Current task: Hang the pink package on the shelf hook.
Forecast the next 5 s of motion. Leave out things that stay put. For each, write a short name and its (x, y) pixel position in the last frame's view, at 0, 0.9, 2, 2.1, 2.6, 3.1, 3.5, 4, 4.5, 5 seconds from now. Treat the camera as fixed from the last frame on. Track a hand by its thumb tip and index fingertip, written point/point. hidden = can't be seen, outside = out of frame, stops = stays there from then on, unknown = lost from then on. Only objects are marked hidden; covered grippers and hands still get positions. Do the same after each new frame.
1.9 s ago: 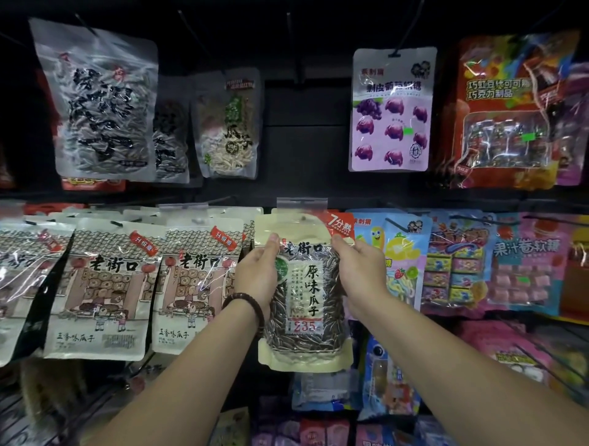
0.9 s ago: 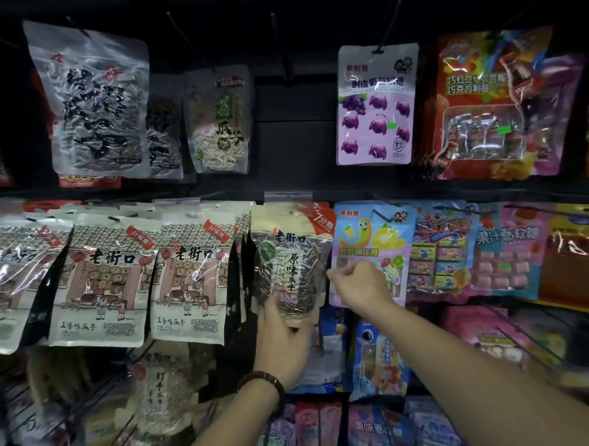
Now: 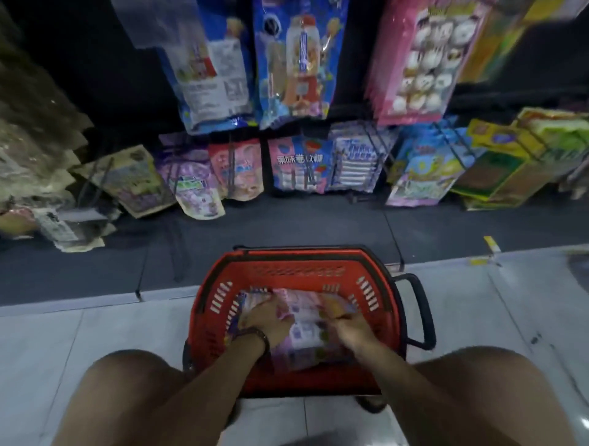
pink and blue marshmallow bag: (304, 326) (300, 309) (286, 288) (286, 278) (305, 292) (304, 228) (299, 130) (292, 6) (296, 4) outside
left hand: (292, 319)/(290, 319) (297, 318)/(285, 311) (309, 391)/(279, 343) (283, 368)/(274, 338) (283, 354)/(285, 333) (250, 224)/(259, 220) outside outside outside outside
right hand: (319, 324)/(322, 328) (320, 323)/(325, 327) (292, 372)/(284, 354) (296, 372)/(284, 359) (331, 305)/(333, 299) (355, 203)/(356, 222) outside/(358, 2) outside outside outside

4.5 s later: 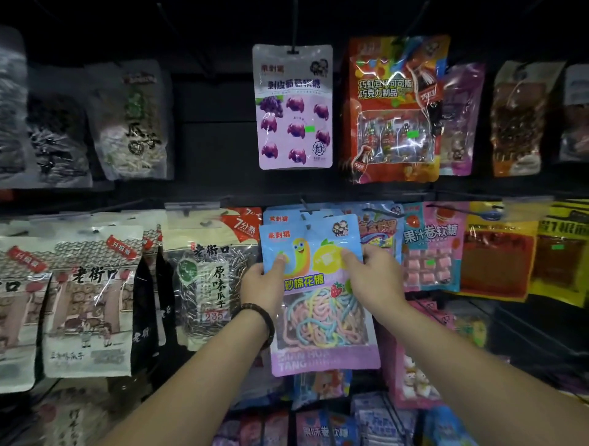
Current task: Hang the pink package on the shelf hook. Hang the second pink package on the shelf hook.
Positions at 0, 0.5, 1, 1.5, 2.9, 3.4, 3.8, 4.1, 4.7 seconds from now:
pink and blue marshmallow bag: (318, 294) (305, 269) (302, 237) stops
left hand: (284, 252)/(285, 268) (327, 285)/(276, 272) (324, 441)/(322, 415) outside outside outside outside outside outside
right hand: (347, 247)/(353, 269) (337, 243)/(342, 258) (347, 382)/(351, 387) outside outside outside outside outside outside

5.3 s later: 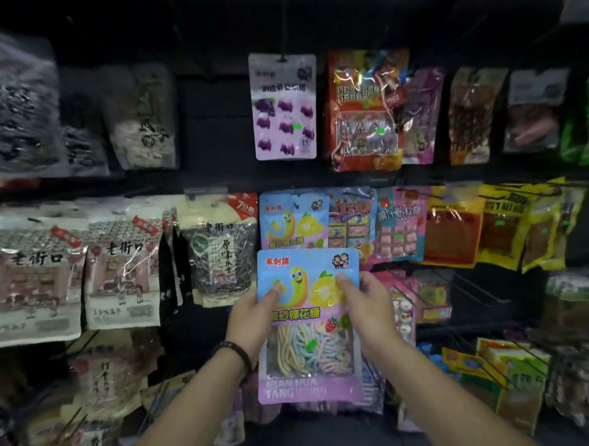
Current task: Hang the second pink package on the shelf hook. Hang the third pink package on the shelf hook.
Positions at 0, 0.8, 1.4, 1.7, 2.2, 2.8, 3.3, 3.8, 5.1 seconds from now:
pink and blue marshmallow bag: (309, 325) (304, 267) (298, 252) (298, 249) (294, 223) stops
left hand: (278, 286)/(286, 288) (276, 233)/(281, 236) (278, 242)/(274, 251) (283, 279)/(263, 260) outside outside outside outside outside
right hand: (340, 274)/(338, 281) (326, 221)/(332, 241) (322, 232)/(329, 244) (339, 281)/(345, 278) outside outside outside outside outside

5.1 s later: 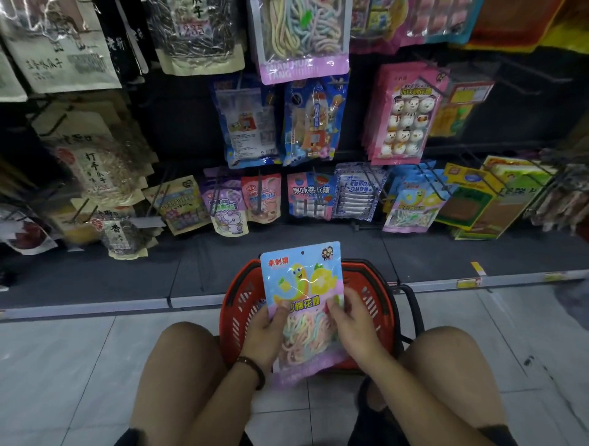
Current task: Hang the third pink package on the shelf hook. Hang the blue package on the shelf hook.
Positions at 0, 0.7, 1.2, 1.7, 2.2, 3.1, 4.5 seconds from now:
pink and blue marshmallow bag: (305, 311) (306, 179) (305, 30) outside (302, 3) (298, 14) (298, 14)
dark blue candy machine bag: (283, 308) (283, 308) (283, 308) (283, 308) (283, 308) (283, 308) (298, 309)
left hand: (287, 304)/(297, 311) (270, 134)/(277, 144) outside outside outside (296, 222)/(297, 212) (299, 320)/(279, 323)
right hand: (328, 299)/(327, 293) (351, 139)/(339, 145) outside outside outside (327, 219)/(331, 221) (316, 319)/(315, 323)

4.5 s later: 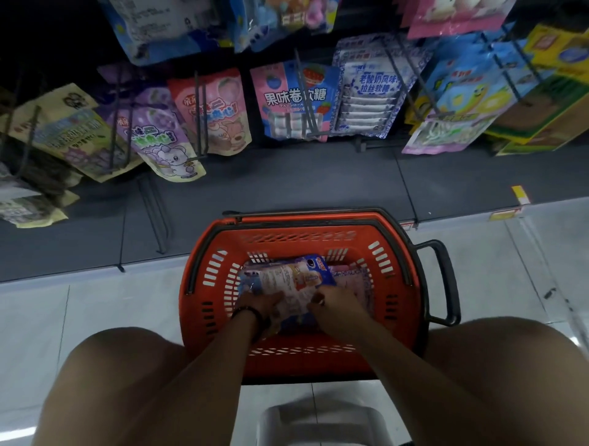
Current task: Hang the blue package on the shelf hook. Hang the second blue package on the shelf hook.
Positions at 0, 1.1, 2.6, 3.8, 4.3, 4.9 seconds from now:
dark blue candy machine bag: (287, 288) (335, 370) (389, 72) outside outside outside
left hand: (289, 295)/(265, 291) (294, 363)/(220, 333) outside/(291, 1) outside (271, 66)/(242, 43) (259, 305)/(263, 296)
right hand: (312, 302)/(312, 307) (351, 327)/(352, 312) outside outside (368, 8)/outside (299, 300)/(307, 306)

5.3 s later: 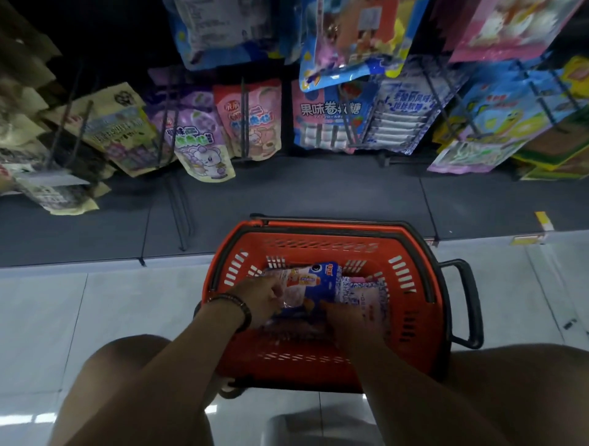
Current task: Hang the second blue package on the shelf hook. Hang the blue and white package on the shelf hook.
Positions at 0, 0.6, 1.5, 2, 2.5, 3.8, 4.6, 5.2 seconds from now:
dark blue candy machine bag: (299, 291) (315, 290) (321, 309) (319, 303) (335, 282) (387, 32) (369, 7) outside
left hand: (280, 298)/(282, 294) (280, 311)/(281, 296) (295, 372)/(297, 339) (359, 392)/(332, 326) (285, 295)/(319, 297) (350, 51)/(345, 9) (334, 43)/(297, 17) (286, 306)/(295, 301)
right hand: (313, 307)/(320, 309) (347, 300)/(342, 300) (366, 363)/(361, 333) (356, 352)/(334, 332) (428, 278)/(404, 277) outside (462, 12)/(471, 6) (338, 306)/(340, 318)

